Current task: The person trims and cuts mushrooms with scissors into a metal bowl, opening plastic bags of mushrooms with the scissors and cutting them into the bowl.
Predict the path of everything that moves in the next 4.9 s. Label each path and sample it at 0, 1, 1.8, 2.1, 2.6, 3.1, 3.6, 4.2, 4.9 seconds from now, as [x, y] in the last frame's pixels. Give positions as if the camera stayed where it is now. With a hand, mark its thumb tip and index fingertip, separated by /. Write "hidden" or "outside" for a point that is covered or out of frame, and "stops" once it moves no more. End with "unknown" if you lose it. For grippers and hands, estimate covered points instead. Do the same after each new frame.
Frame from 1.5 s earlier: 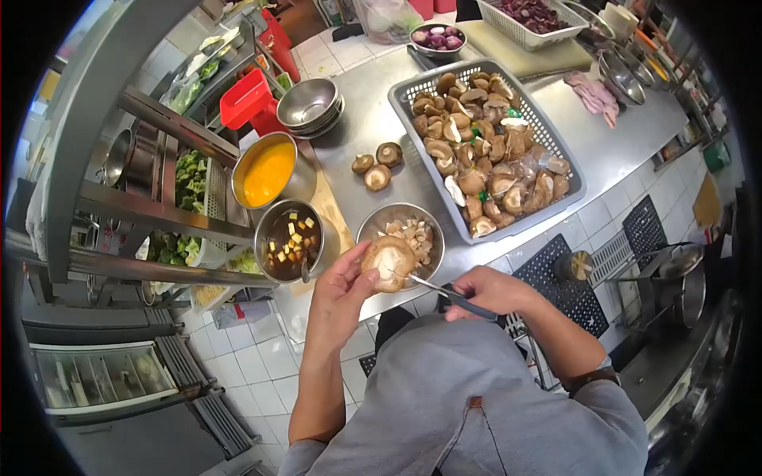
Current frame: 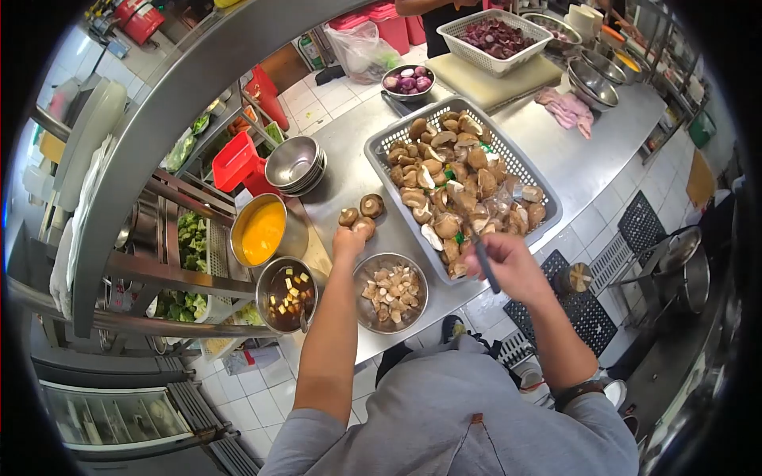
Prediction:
dark-handled kitchen scissors: [479, 248] [456, 323] [408, 306] [402, 317] [407, 318] [418, 311] [377, 264] [421, 323] [458, 315]
light brown shiitake mushroom: [363, 226] hidden [366, 289] [368, 305] [373, 305] [365, 303] [356, 313] [378, 298] [367, 298]
left hand: [363, 229]/[353, 232] [389, 221]/[371, 204] [348, 294]/[356, 284] [356, 311]/[370, 305] [361, 309]/[373, 305] [351, 303]/[362, 297] [339, 310]/[350, 302] [355, 295]/[362, 284] [342, 291]/[352, 282]
right hand: [467, 257]/[469, 259] [450, 343]/[470, 338] [415, 334]/[436, 306] [408, 344]/[430, 318] [409, 339]/[431, 318] [411, 335]/[429, 329] [389, 293]/[404, 278] [423, 352]/[430, 328] [444, 332]/[452, 324]

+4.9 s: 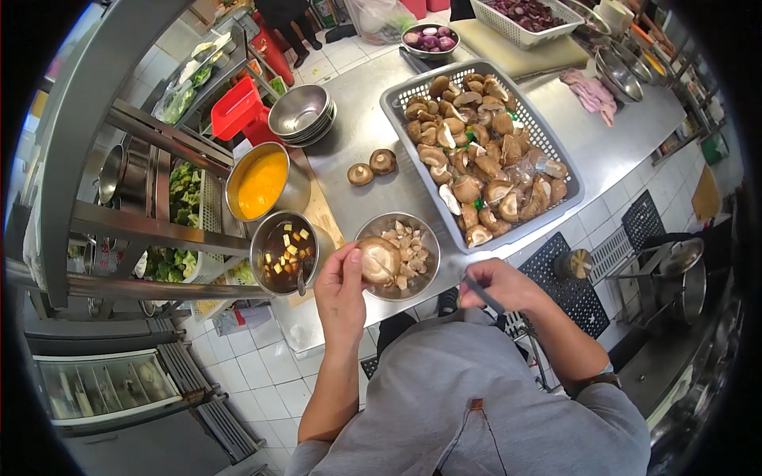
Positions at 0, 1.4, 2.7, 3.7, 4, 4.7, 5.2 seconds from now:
dark-handled kitchen scissors: [474, 287] [553, 200] [415, 288] [435, 301] [472, 226] [573, 198] [432, 258]
light brown shiitake mushroom: [377, 261] [541, 205] hidden hidden hidden hidden hidden
small brown shiitake mushroom: [360, 175] [360, 172] [383, 277] [385, 276] [444, 258] hidden hidden
dark brown shiitake mushroom: [382, 162] [382, 162] [382, 162] [382, 162] [382, 162] [384, 162] [366, 216]
left hand: [352, 251]/[362, 242] [367, 178]/[352, 170] [376, 281]/[370, 267] [368, 279]/[367, 261] [430, 258]/[431, 238] [384, 150]/[370, 138] [353, 208]/[361, 200]
right hand: [459, 304]/[466, 296] [540, 212]/[537, 210] [418, 313]/[442, 292] [435, 324]/[455, 317] [461, 258]/[462, 248] [562, 207]/[560, 215] [436, 290]/[464, 267]

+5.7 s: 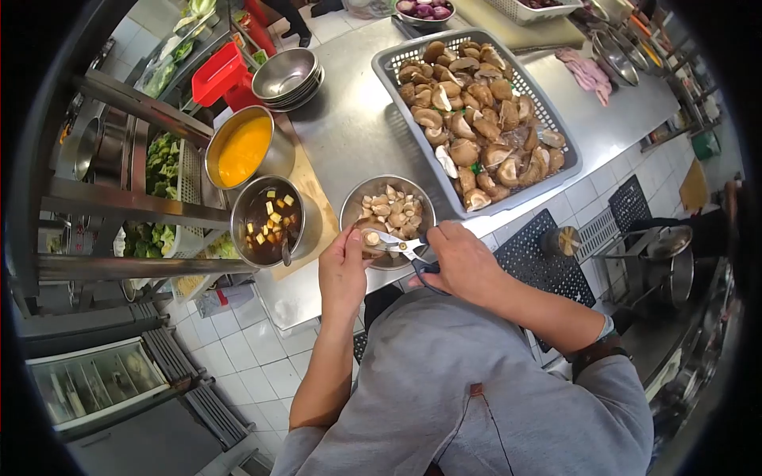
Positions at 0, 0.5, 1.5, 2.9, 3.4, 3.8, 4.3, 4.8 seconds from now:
dark-handled kitchen scissors: [408, 249] [414, 253] [434, 264] [541, 116] [554, 146] [551, 143] [553, 140] [578, 79]
clear plastic mushroom bag with green label: hidden hidden hidden [510, 80] [512, 96] [509, 92] [518, 67] [472, 12]
left hand: [356, 231]/[362, 224] [362, 229]/[374, 231] [365, 232]/[362, 219] [489, 111]/[480, 110] [506, 82]/[514, 79] [501, 83]/[499, 86] [500, 47]/[500, 46] outside
right hand: [418, 279]/[436, 244] [418, 279]/[439, 254] [427, 291]/[440, 279] [537, 130]/[537, 144] [544, 158]/[544, 159] [545, 160]/[546, 162] [542, 155]/[544, 158] [568, 91]/[576, 104]

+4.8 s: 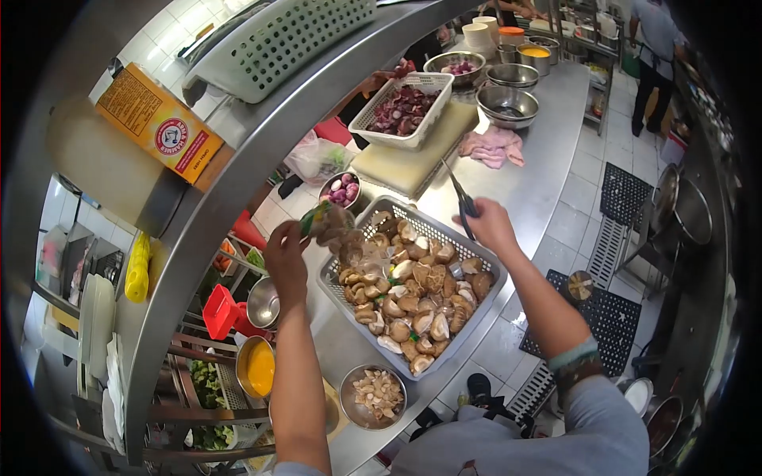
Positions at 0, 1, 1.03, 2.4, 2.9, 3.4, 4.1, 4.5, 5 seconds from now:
dark-handled kitchen scissors: [461, 196] [413, 190] [416, 183] [418, 395] [409, 390] [404, 371] [396, 301] [418, 252] [393, 250]
clear plastic mushroom bag with green label: [337, 232] [329, 328] [327, 329] [405, 333] [402, 334] [398, 333] [406, 348] [427, 321] [392, 325]
left hand: [294, 227]/[297, 221] [324, 323]/[316, 326] [328, 328]/[318, 330] [385, 359]/[395, 363] [375, 361]/[389, 368] [384, 364]/[395, 375] [386, 325]/[393, 330] [388, 340]/[393, 353] [287, 365]/[320, 344]
right hand: [456, 218]/[473, 219] [421, 202]/[425, 193] [421, 199]/[427, 189] [420, 412]/[421, 412] [407, 400]/[416, 409] [401, 376]/[406, 394] [407, 321]/[414, 309] [426, 278]/[438, 274] [375, 284]/[379, 280]

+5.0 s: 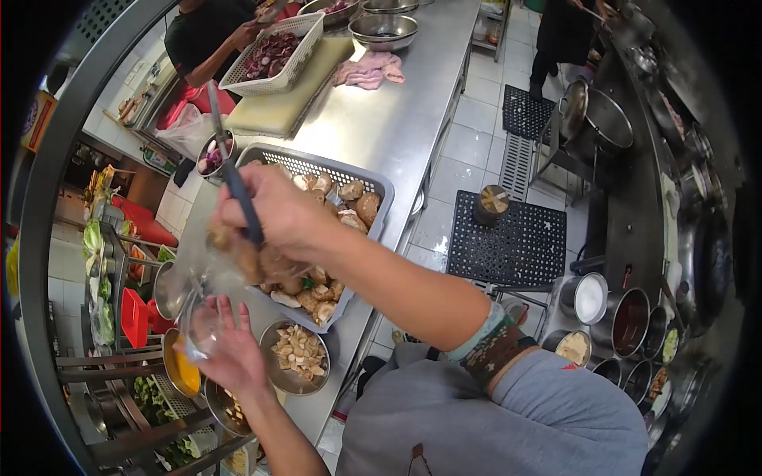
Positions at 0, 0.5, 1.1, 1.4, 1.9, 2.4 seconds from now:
dark-handled kitchen scissors: [231, 173] [190, 256] [314, 233] [288, 257] [202, 302] [206, 287]
clear plastic mushroom bag with green label: [244, 259] [203, 338] [214, 335] [212, 322] [214, 312] [235, 325]
left hand: [177, 345]/[199, 311] [187, 354]/[197, 326] [209, 312]/[183, 315] [205, 310]/[173, 306] [237, 316]/[208, 307] [240, 343]/[228, 333]
right hand: [218, 217]/[225, 213] [181, 289]/[190, 288] [301, 264]/[314, 257] [287, 291]/[293, 277] [211, 314]/[211, 300] [215, 302]/[218, 291]

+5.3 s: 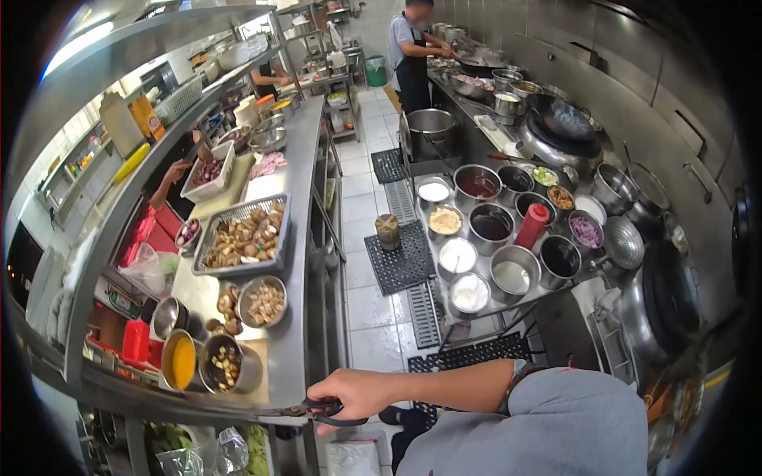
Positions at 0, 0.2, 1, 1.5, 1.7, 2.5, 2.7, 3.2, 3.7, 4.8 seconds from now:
dark-handled kitchen scissors: hidden [381, 429] [454, 470] outside outside [478, 426] [482, 416] [428, 388] [352, 313] [273, 289]

